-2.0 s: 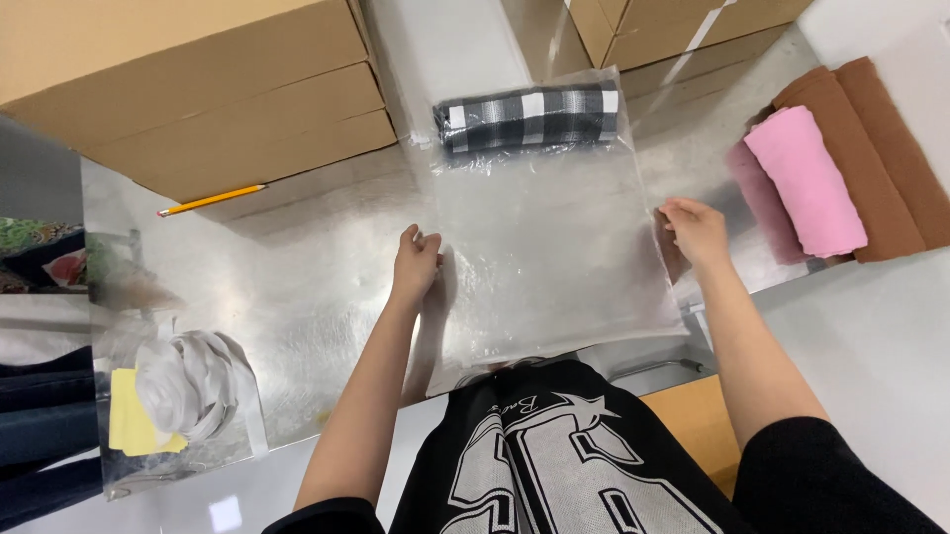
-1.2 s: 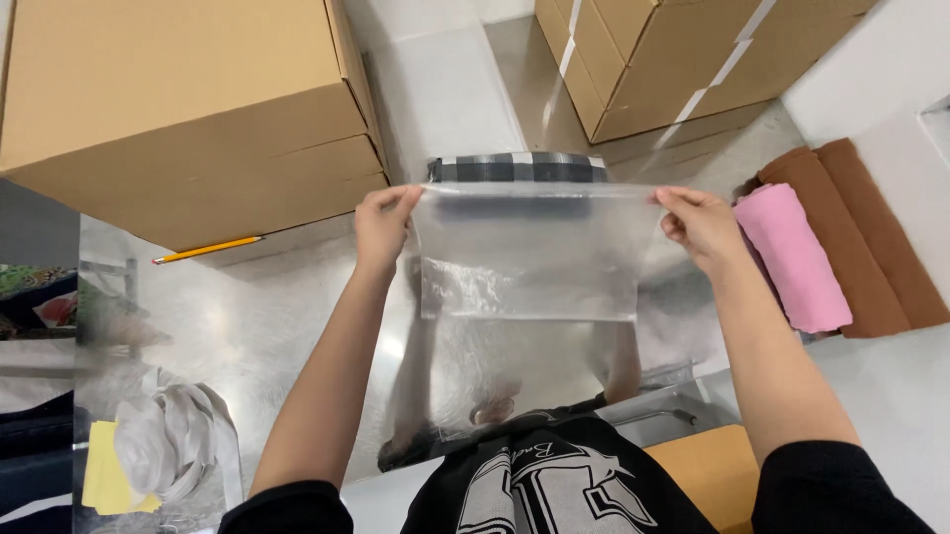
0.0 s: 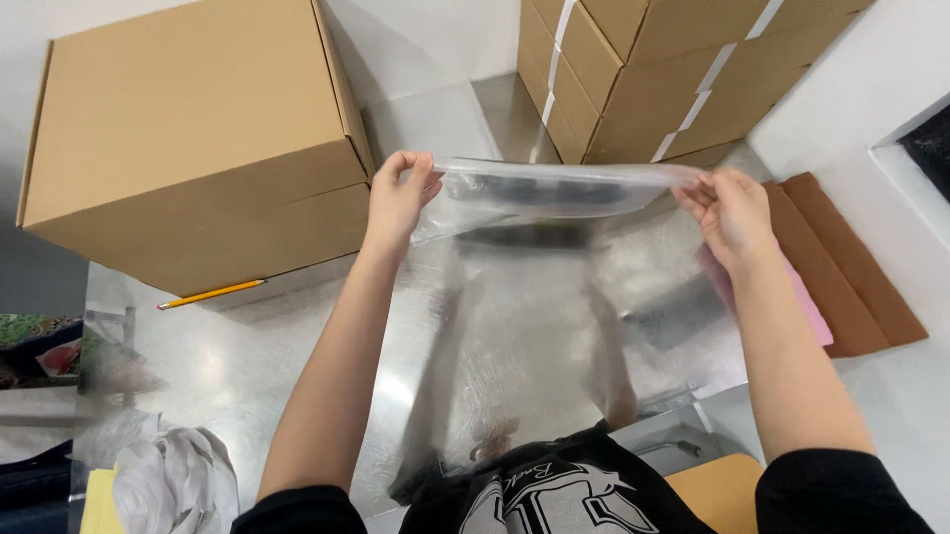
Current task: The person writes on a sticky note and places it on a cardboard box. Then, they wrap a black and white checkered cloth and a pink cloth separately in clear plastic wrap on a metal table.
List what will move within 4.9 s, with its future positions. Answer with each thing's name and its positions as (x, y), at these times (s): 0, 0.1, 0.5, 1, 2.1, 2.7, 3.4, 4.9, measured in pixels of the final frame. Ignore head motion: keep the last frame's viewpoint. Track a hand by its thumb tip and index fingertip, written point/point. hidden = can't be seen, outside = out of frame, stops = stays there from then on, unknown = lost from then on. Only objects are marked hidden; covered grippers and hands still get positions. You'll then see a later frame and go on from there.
black and white checkered cloth roll in clear plastic bag: (537, 187) (536, 201) (527, 293) (529, 293) (527, 323) (527, 329) stops
left hand: (425, 156)/(430, 165) (425, 207)/(430, 219) (426, 371)/(426, 391) (429, 359)/(427, 368) (516, 387)/(529, 352) (514, 409)/(527, 378) (509, 427)/(509, 383) (514, 408)/(518, 379)
right hand: (702, 176)/(709, 184) (694, 232)/(703, 238) (641, 382)/(637, 382) (629, 358)/(629, 363) (535, 374)/(522, 365) (543, 391)/(521, 369) (599, 410)/(598, 400) (529, 394)/(517, 377)

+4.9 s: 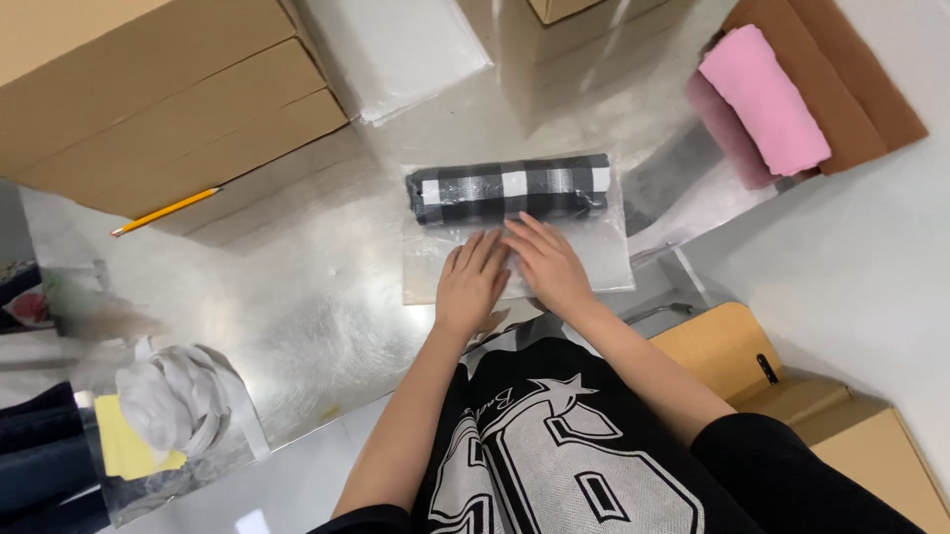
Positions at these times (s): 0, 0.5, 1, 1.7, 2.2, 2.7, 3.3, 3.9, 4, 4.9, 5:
black and white checkered cloth roll in clear plastic bag: (509, 193) (509, 193) (513, 188) (511, 185) (514, 184) (515, 178) (514, 153) (506, 195) (495, 200) (317, 274) (317, 273)
left hand: (507, 273)/(507, 243) (454, 273)/(419, 241) (411, 244)/(388, 229) (406, 229)/(402, 236) (410, 233)/(408, 236) (417, 218)/(416, 222) (414, 187)/(408, 193) (404, 239)/(406, 247) (390, 249)/(390, 254) (280, 350)/(241, 346) (307, 306)/(278, 294)
right hand: (520, 254)/(506, 239) (559, 262)/(575, 228) (620, 232)/(638, 212) (611, 227)/(621, 227) (616, 217)/(619, 223) (616, 202)/(612, 211) (625, 172)/(628, 176) (616, 214)/(619, 214) (606, 218)/(612, 218) (426, 232)/(427, 213) (435, 235)/(433, 207)

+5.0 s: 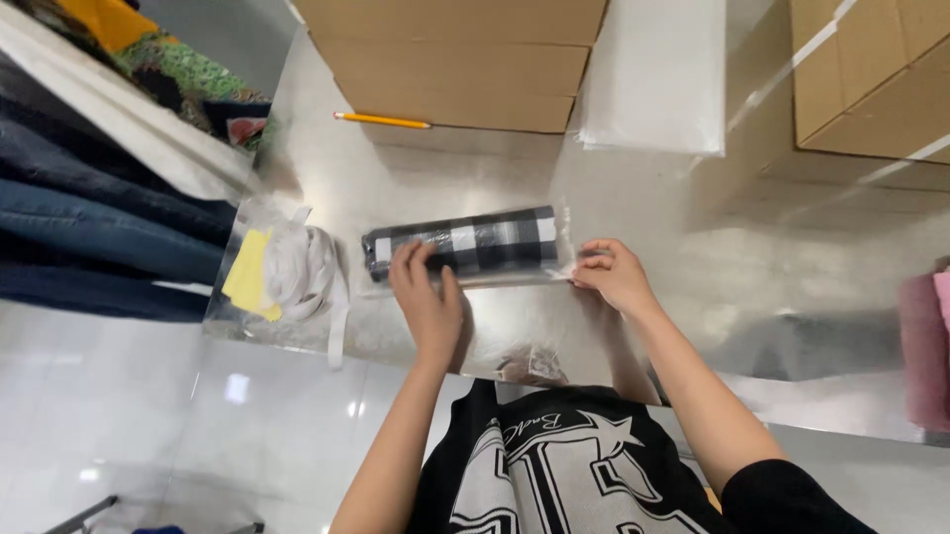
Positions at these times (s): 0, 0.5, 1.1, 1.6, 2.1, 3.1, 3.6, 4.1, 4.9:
black and white checkered cloth roll in clear plastic bag: (463, 246) (456, 247) (431, 245) stops
clear plastic bag: hidden (658, 58) (654, 65) (677, 214) (678, 301) (726, 181) (702, 176) (686, 192) (676, 199)
left hand: (445, 270)/(433, 247) (582, 240)/(580, 228) (543, 206)/(541, 200) (608, 210)/(581, 200) (649, 310)/(645, 319) (780, 66)/(752, 57) (679, 107)/(643, 92) (581, 245)/(572, 231) (562, 315)/(566, 294)
right hand: (575, 275)/(586, 250) (704, 158)/(720, 140) (700, 147)/(710, 149) (754, 294)/(749, 290) (827, 337)/(839, 326) (809, 232)/(816, 202) (812, 251)/(823, 232) (769, 350)/(788, 337) (560, 348)/(565, 317)

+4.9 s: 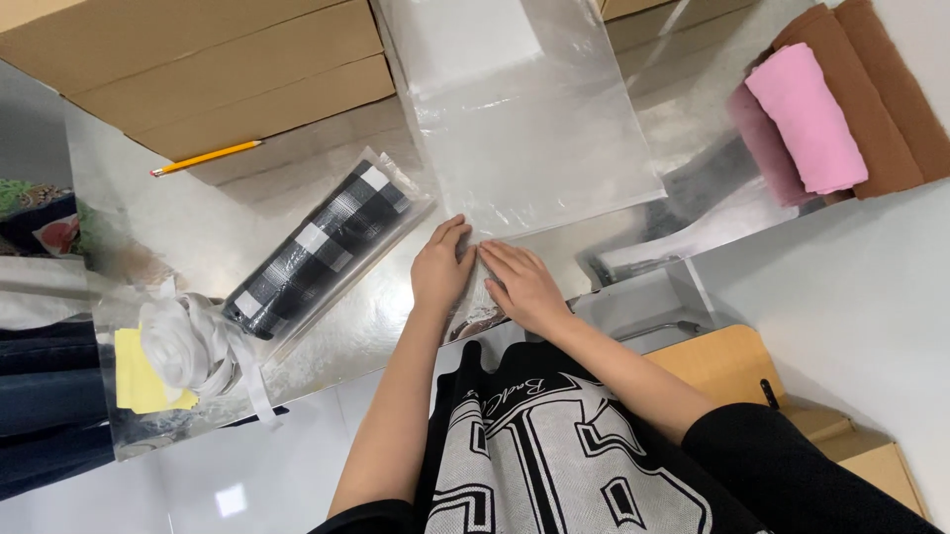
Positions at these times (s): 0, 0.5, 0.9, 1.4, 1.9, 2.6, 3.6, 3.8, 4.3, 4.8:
clear plastic bag: (520, 96) (527, 98) (518, 74) (510, 95) (503, 88) (526, 80) (563, 129) (563, 129) (580, 134) (602, 147)
rolled pink cloth: (806, 119) (806, 119) (806, 119) (806, 119) (806, 119) (806, 119) (765, 130) (750, 141) (765, 146) (658, 247)
left hand: (475, 251)/(470, 230) (475, 245)/(471, 223) (511, 190)/(511, 164) (515, 134)/(519, 83) (510, 163)/(524, 114) (524, 205)/(523, 167) (579, 259)/(571, 226) (583, 263)/(574, 230) (569, 249)/(582, 226) (590, 264)/(611, 202)
right hand: (487, 280)/(477, 250) (577, 209)/(597, 158) (548, 207)/(566, 157) (489, 105)/(493, 40) (474, 77)/(475, 4) (540, 213)/(543, 187) (766, 134)/(790, 112) (746, 156)/(776, 120) (777, 156)/(788, 124) (684, 245)/(652, 197)

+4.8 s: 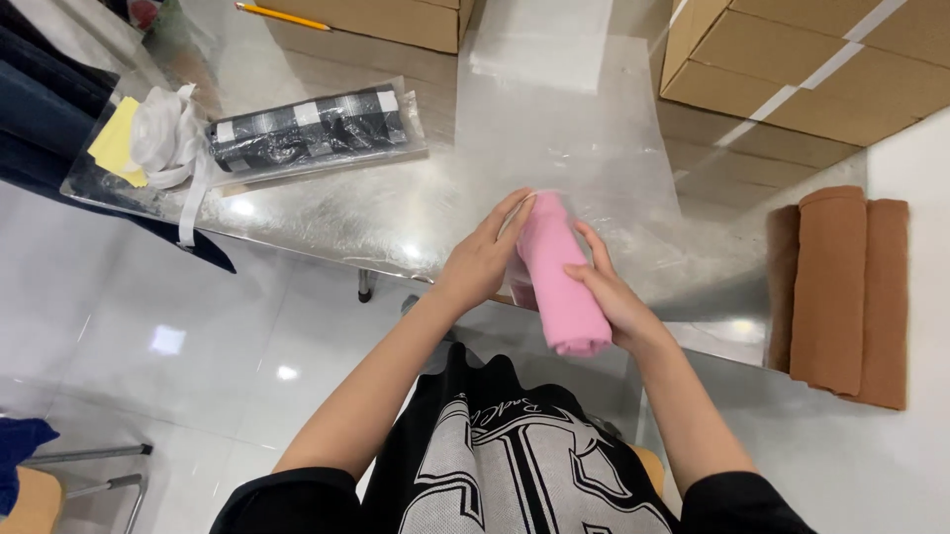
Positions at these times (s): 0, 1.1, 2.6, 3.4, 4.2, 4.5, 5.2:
clear plastic bag: (564, 160) (577, 192) (567, 182) (570, 189) (550, 180) stops
rolled pink cloth: (561, 273) (591, 201) (558, 80) (558, 80) (555, 83) (559, 88) (558, 97)
left hand: (495, 249)/(533, 199) (489, 233)/(459, 207) (473, 253)/(467, 225) (465, 241)/(457, 228) (494, 146)/(494, 119) (532, 134)/(533, 96) (524, 143)/(527, 116)
right hand: (564, 265)/(574, 221) (565, 260)/(565, 215) (560, 157)/(591, 122) (661, 317)/(643, 321) (574, 133)/(583, 101) (559, 131)/(566, 100) (606, 145)/(606, 124)

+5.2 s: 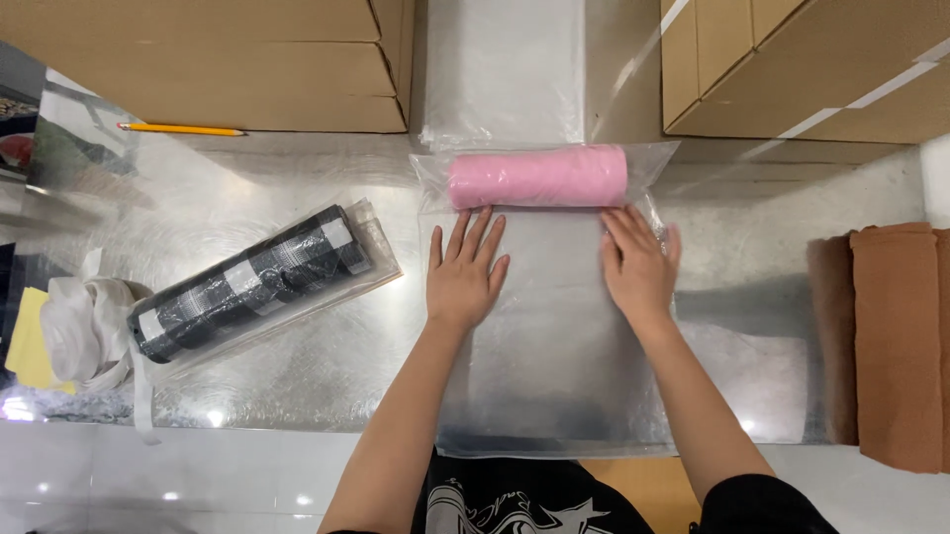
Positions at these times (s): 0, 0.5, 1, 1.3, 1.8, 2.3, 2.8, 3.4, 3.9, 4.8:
clear plastic bag: (552, 294) (554, 295) (554, 301) (555, 325) (559, 327) (560, 316) (553, 319) (554, 312) (558, 313) (545, 276)
left hand: (506, 258)/(503, 218) (498, 263)/(500, 226) (468, 355)/(449, 318) (462, 423)/(439, 396) (460, 459)/(443, 446) (457, 464)/(453, 458) (451, 468)/(451, 460) (445, 461)/(436, 455) (436, 392)/(417, 365) (403, 251)/(401, 255)
right hand: (606, 238)/(601, 211) (503, 328)/(505, 287) (590, 381)/(604, 342) (517, 470)/(504, 433) (688, 459)/(696, 464) (453, 475)/(456, 468) (558, 450)/(561, 456) (683, 463)/(671, 459) (702, 341)/(706, 322) (718, 258)/(708, 261)

